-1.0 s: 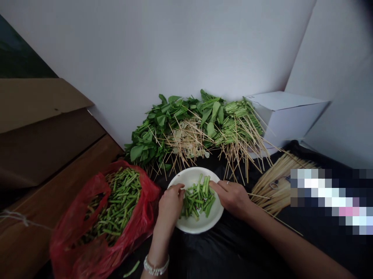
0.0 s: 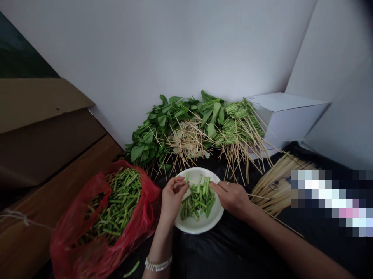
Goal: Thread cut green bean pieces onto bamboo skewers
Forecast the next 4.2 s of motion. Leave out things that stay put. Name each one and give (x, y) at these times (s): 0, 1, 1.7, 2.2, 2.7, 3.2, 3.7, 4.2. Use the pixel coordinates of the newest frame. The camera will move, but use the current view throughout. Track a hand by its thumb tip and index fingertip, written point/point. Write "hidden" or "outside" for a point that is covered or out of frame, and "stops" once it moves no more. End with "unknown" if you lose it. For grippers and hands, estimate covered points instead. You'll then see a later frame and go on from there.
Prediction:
green bean piece: (187, 181) (190, 181) (191, 183) (194, 186) (200, 178) (200, 178) (196, 184) (196, 184)
green bean piece: hidden hidden hidden hidden hidden (192, 188) (187, 183) (187, 183)
left hand: (190, 186)/(185, 180) (191, 186)/(187, 180) (192, 188)/(190, 186) (197, 190)/(195, 190) (195, 206)/(203, 199) (195, 190)/(195, 187) (188, 184)/(188, 180) (189, 186)/(187, 181)

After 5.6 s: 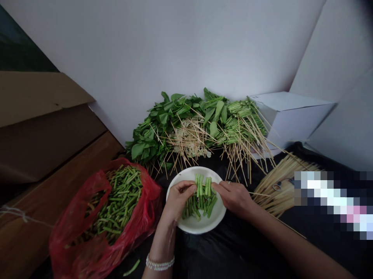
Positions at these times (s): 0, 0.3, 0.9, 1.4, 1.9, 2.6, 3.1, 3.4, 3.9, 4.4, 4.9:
bamboo skewer with green beans: (209, 186) (210, 184) (210, 183) (211, 182) (210, 183) (209, 186) (209, 186) (209, 186) (210, 184) (214, 176) (214, 178)
green bean piece: (201, 184) (203, 182) (203, 181) (204, 180) (203, 180) (201, 183) (201, 184) (201, 185) (202, 182) (208, 174) (208, 175)
green bean piece: (199, 184) (200, 181) (201, 179) (201, 179) (200, 179) (198, 182) (198, 183) (198, 184) (199, 182) (206, 171) (205, 173)
green bean piece: (196, 182) (197, 180) (198, 178) (198, 178) (197, 179) (196, 182) (195, 183) (195, 184) (197, 181) (204, 170) (203, 172)
green bean piece: hidden hidden hidden hidden (189, 181) (189, 179) (190, 180) (190, 181) (195, 178) (201, 169) (200, 170)
left hand: (197, 188)/(196, 186) (196, 198)/(199, 199) (212, 207)/(210, 207) (209, 205)/(212, 204) (191, 183)/(192, 181) (190, 184)/(190, 180) (191, 185)/(190, 181) (190, 186)/(189, 184) (197, 188)/(195, 183) (205, 192)/(205, 192) (208, 193)/(209, 192)
right hand: (217, 190)/(212, 186) (218, 188)/(213, 184) (220, 188)/(213, 182) (221, 186)/(214, 182) (219, 188)/(213, 183) (217, 190)/(211, 185) (217, 191)/(211, 185) (217, 191)/(211, 186) (218, 188)/(213, 183) (223, 182)/(217, 177) (223, 182)/(216, 178)

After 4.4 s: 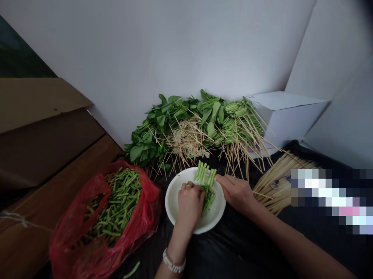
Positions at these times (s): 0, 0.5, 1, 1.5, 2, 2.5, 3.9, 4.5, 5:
bamboo skewer with green beans: (212, 177) (211, 178) (209, 182) (208, 182) (208, 184) (207, 185) (203, 183) (204, 154) (206, 145)
green bean piece: (206, 174) (205, 176) (202, 179) (201, 181) (200, 182) (199, 184) (195, 181) hidden hidden
green bean piece: (203, 172) (203, 173) (199, 178) (198, 179) (197, 182) (196, 183) (192, 179) hidden hidden
green bean piece: (201, 170) (201, 172) (196, 177) (196, 179) (195, 181) (194, 182) (189, 178) hidden hidden
green bean piece: (199, 170) (198, 171) (194, 175) (194, 177) (193, 179) (191, 182) (187, 177) hidden hidden
left hand: (203, 193)/(204, 192) (206, 193)/(208, 193) (191, 185)/(190, 179) (194, 186)/(193, 183) (186, 183)/(187, 179) (188, 184)/(189, 179) (191, 185)/(189, 182) (207, 181)/(207, 173) (225, 169)/(228, 167)
right hand: (220, 182)/(215, 178) (221, 182)/(214, 178) (218, 186)/(212, 182) (217, 187)/(211, 182) (216, 189)/(210, 184) (215, 190)/(209, 184) (216, 188)/(209, 181) (222, 180)/(218, 182) (227, 173)/(222, 177)

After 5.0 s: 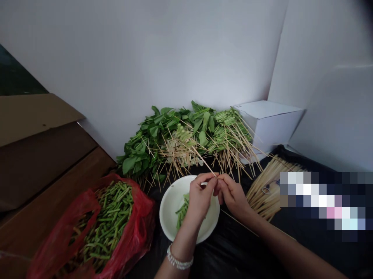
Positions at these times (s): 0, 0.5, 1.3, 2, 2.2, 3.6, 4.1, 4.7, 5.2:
bamboo skewer with green beans: (199, 154) (221, 129) (225, 134) stops
thin bamboo skewer: hidden hidden hidden (262, 211) (272, 214) (215, 177) (222, 184) (221, 185) (220, 177)
left hand: (217, 178)/(220, 176) (226, 140)/(226, 142) (226, 172)/(228, 173) (241, 205)/(241, 207) (255, 204)/(259, 206) (185, 185)/(189, 183) (189, 204)/(195, 203) (205, 214)/(205, 214) (201, 204)/(202, 201)
right hand: (219, 182)/(215, 186) (215, 186)/(210, 189) (211, 223)/(208, 209) (201, 275)/(205, 253) (204, 270)/(210, 255) (220, 186)/(216, 181) (226, 190)/(222, 184) (225, 192)/(223, 186) (224, 184)/(219, 178)

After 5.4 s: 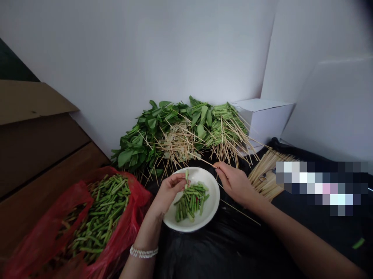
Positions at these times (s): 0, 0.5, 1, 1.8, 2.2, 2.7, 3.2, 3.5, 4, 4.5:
thin bamboo skewer: (214, 167) (202, 181) (203, 182) (203, 185) (205, 180) stops
green bean piece: (187, 177) (174, 175) (175, 175) (181, 181) (195, 177) (194, 179) (194, 180) (194, 178) stops
green bean piece: hidden hidden hidden hidden hidden hidden hidden (181, 188) (176, 172) (178, 174)
left hand: (188, 182)/(188, 178) (174, 180)/(175, 174) (175, 181)/(176, 175) (185, 186)/(186, 183) (193, 196)/(194, 196) (195, 208)/(192, 201) (185, 203)/(191, 202) (183, 189)/(185, 189) (176, 179)/(176, 174) (176, 179)/(177, 175)
right hand: (218, 171)/(212, 170) (209, 188)/(203, 180) (209, 188)/(203, 180) (209, 191)/(202, 186) (210, 187)/(204, 182) (209, 189)/(202, 183) (210, 189)/(202, 183) (209, 188)/(203, 182) stops

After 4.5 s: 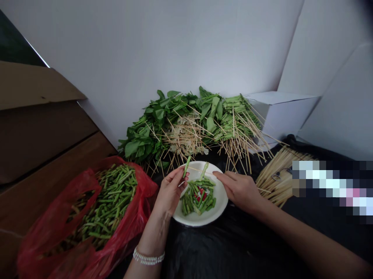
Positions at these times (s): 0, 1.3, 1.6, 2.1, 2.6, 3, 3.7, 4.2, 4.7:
green bean piece: (187, 166) (199, 170) (198, 171) (199, 169) (200, 169) (199, 169) (199, 171) (199, 172) (198, 174)
green bean piece: hidden hidden hidden hidden (183, 166) (184, 166) (184, 167) (186, 169) (193, 174)
left hand: (185, 172)/(185, 167) (205, 192)/(205, 192) (200, 200)/(201, 201) (198, 201)/(201, 200) (186, 174)/(184, 169) (186, 173)/(184, 168) (186, 173)/(184, 168) (188, 174)/(185, 172) (195, 180)/(193, 179)
right hand: (221, 181)/(214, 174) (220, 183)/(212, 177) (220, 183)/(212, 177) (220, 182)/(212, 176) (221, 182)/(213, 176) (220, 182)/(212, 176) (220, 183)/(212, 177) (219, 184)/(211, 178) (218, 186)/(210, 181)

